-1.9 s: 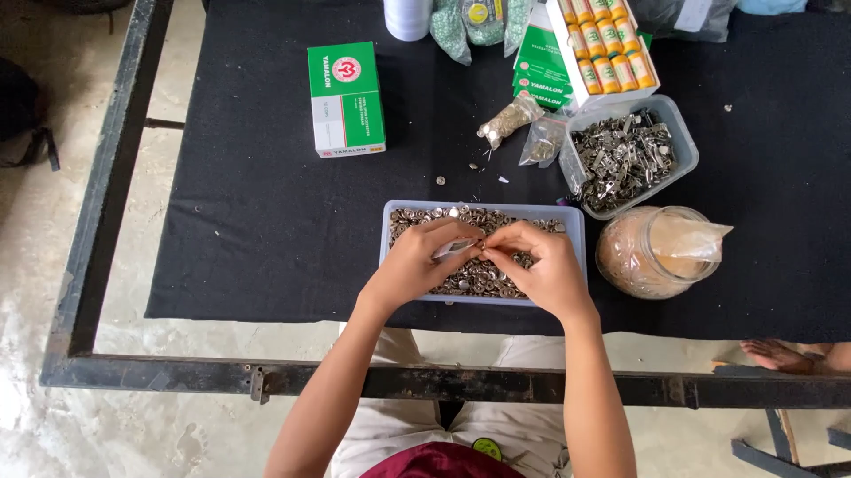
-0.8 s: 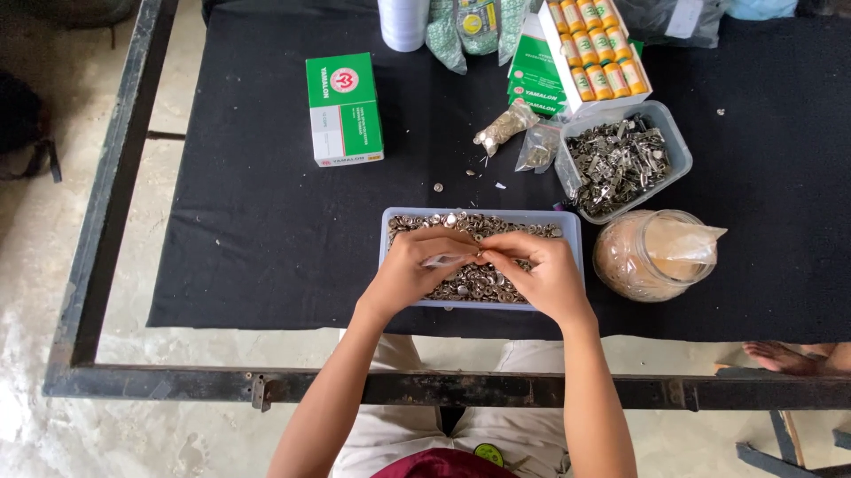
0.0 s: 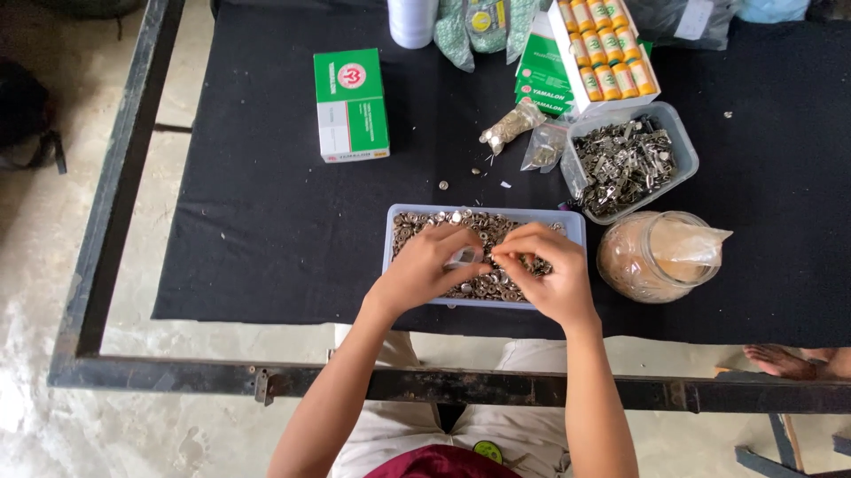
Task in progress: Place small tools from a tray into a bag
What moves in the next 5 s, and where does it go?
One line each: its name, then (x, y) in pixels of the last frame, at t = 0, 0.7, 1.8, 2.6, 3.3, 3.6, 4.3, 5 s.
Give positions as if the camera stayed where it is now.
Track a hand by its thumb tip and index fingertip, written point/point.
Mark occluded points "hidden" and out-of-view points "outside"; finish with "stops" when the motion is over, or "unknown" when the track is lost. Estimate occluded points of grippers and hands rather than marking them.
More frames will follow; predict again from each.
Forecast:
small clear plastic bag: (461, 258) (469, 254) (454, 216) (448, 210) (456, 229) (456, 233) (462, 249) (460, 249)
left hand: (488, 266)/(487, 255) (485, 266)/(489, 239) (452, 229)/(447, 236) (453, 220)/(454, 229) (457, 250)/(448, 223) (455, 249)/(458, 217) (453, 259)/(460, 244) (447, 260)/(460, 241)
right hand: (496, 254)/(492, 252) (494, 257)/(492, 254) (483, 253)/(473, 234) (483, 254)/(480, 250) (502, 242)/(502, 237) (506, 240)/(490, 235) stops

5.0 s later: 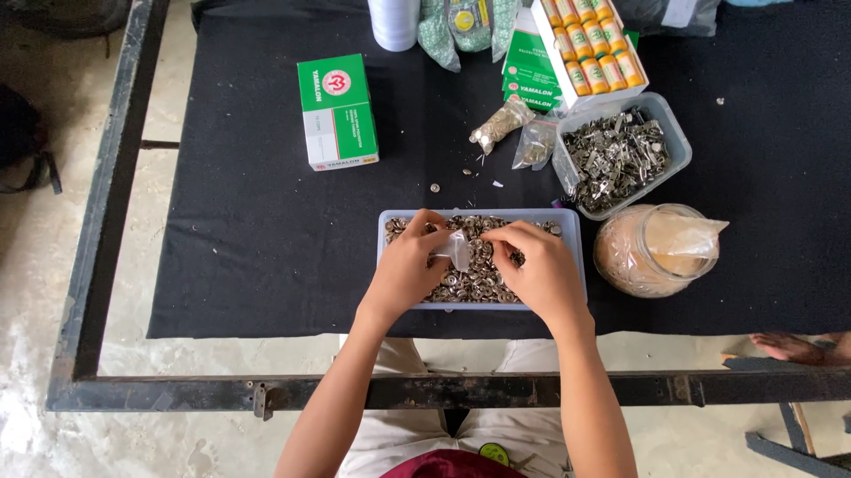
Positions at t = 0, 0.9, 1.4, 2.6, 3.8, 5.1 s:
left hand: (440, 261)/(453, 241) (469, 254)/(445, 281) (470, 258)/(459, 273) (465, 251)/(468, 250) (468, 255)/(466, 264) (475, 275)/(475, 240)
right hand: (497, 242)/(482, 237) (475, 259)/(469, 249) (474, 260)/(472, 253) (475, 257)/(468, 249) (483, 251)/(474, 241) (480, 255)/(468, 248)

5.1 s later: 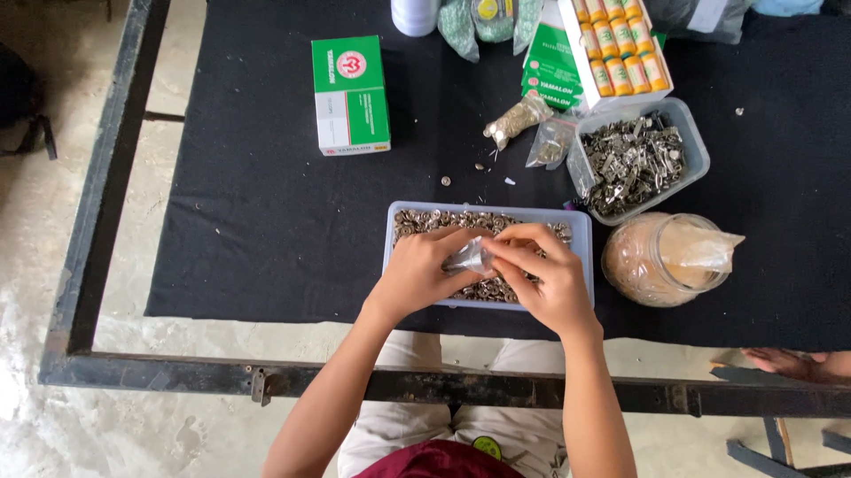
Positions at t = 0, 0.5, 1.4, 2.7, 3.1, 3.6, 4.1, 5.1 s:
small clear plastic bag: (469, 258) (461, 235) (464, 254) (464, 263) (463, 264) (461, 260) (453, 244) (465, 256)
small metal snap button: hidden hidden (494, 256) (479, 267) (475, 268) hidden hidden hidden
left hand: (486, 275)/(488, 239) (472, 250)/(460, 237) (472, 267)/(480, 234) (491, 285)/(471, 254) (491, 282)/(469, 260) (489, 280)/(476, 255) (477, 257)/(467, 227) (492, 274)/(491, 245)
right hand: (494, 255)/(483, 247) (493, 279)/(498, 250) (500, 263)/(491, 246) (477, 272)/(484, 266) (475, 271)/(474, 261) (480, 269)/(470, 266) (479, 280)/(478, 274) (494, 263)/(480, 257)

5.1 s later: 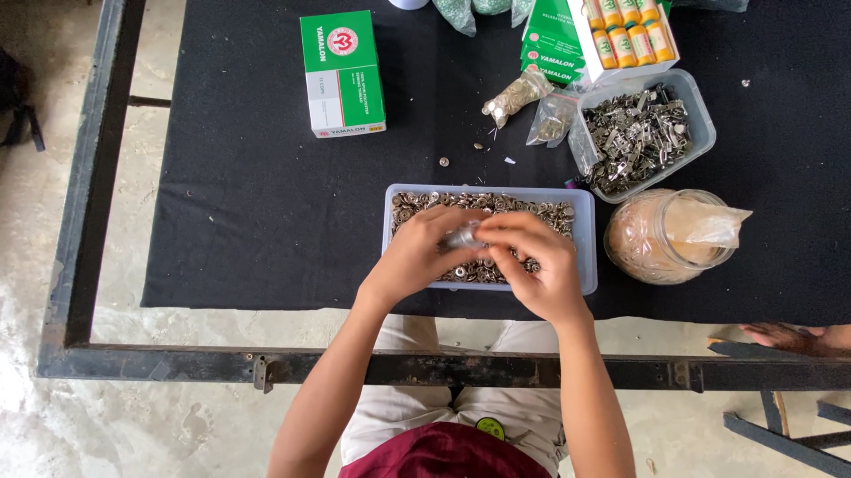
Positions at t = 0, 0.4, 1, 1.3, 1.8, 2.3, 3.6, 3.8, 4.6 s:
small clear plastic bag: (461, 238) (446, 210) (445, 211) (445, 206) (453, 217) (457, 239) (459, 248) (457, 243) (446, 225)
small metal snap button: hidden hidden hidden hidden hidden (496, 230) (473, 246) hidden hidden
left hand: (490, 255)/(488, 226) (463, 217)/(450, 205) (443, 206)/(458, 217) (449, 210)/(459, 220) (461, 218)/(468, 216) (480, 242)/(479, 226) (478, 250)/(470, 238) (486, 252)/(471, 234) (462, 224)/(454, 221)
right hand: (491, 244)/(477, 238) (493, 244)/(517, 218) (461, 257)/(484, 208) (476, 249)/(484, 210) (481, 246)/(483, 210) (490, 242)/(486, 223) (477, 246)/(474, 242) (498, 240)/(486, 228) (480, 235)/(494, 197)

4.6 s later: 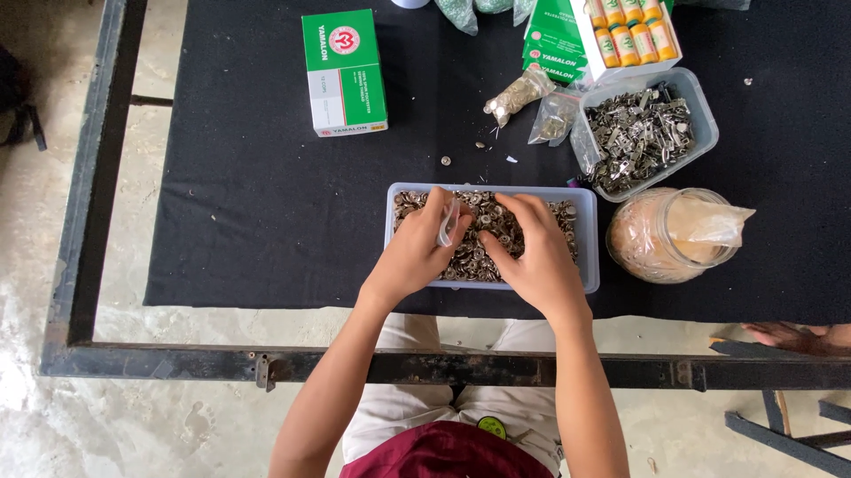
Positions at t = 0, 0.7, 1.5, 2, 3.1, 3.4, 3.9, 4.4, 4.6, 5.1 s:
small clear plastic bag: (448, 223) (451, 222) (444, 221) (451, 226) (432, 215) (431, 214) (448, 243) (441, 239) stops
left hand: (465, 222)/(457, 219) (469, 220)/(468, 209) (442, 218)/(468, 202) (449, 225)/(475, 210) (445, 208)/(469, 203) (437, 199)/(461, 192) (470, 265)/(463, 234) (456, 237)/(463, 228) (459, 234)/(467, 227) (450, 230)/(465, 220)
right hand: (483, 233)/(497, 195) (494, 231)/(487, 213) (504, 223)/(506, 218) (500, 226)/(512, 225) (481, 252)/(477, 230) (508, 227)/(495, 218) (528, 232)/(517, 223) (504, 249)/(487, 245) (506, 243)/(492, 234) (504, 251)/(489, 244)

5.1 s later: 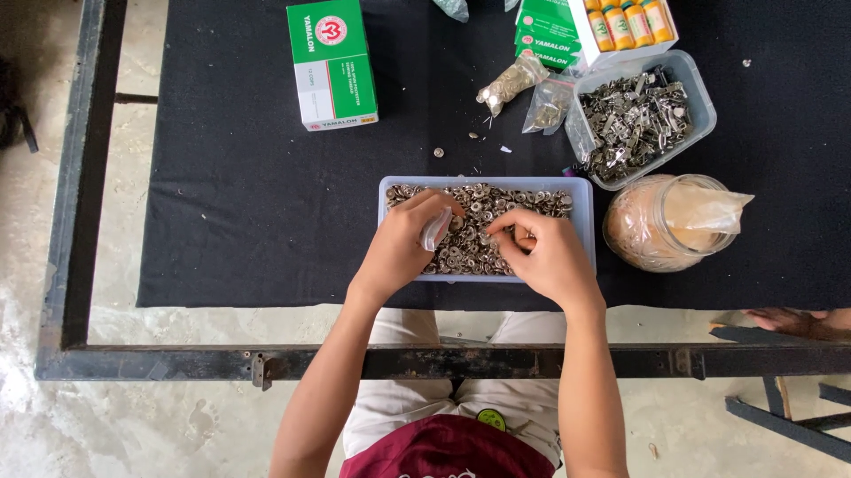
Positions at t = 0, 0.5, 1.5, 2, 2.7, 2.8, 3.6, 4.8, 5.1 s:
small clear plastic bag: (435, 230) (443, 235) (448, 244) (450, 257) (450, 254) (451, 255) (454, 241) stops
small metal snap button: hidden hidden (517, 205) (482, 242) (480, 242) (481, 244) (499, 232) (486, 236) (461, 239)
left hand: (446, 223)/(462, 212) (456, 232)/(464, 220) (465, 238)/(471, 229) (476, 244)/(480, 239) (473, 244)/(485, 232) (473, 243)/(484, 234) (484, 252)/(483, 225) (465, 247)/(464, 229) (467, 245)/(463, 229)
right hand: (502, 243)/(487, 236) (490, 242)/(486, 235) (524, 209)/(515, 210) (493, 251)/(486, 242) (485, 253)/(481, 239) (485, 253)/(482, 240) (501, 237)/(491, 228) (493, 233)/(472, 217) (468, 239)/(462, 239)

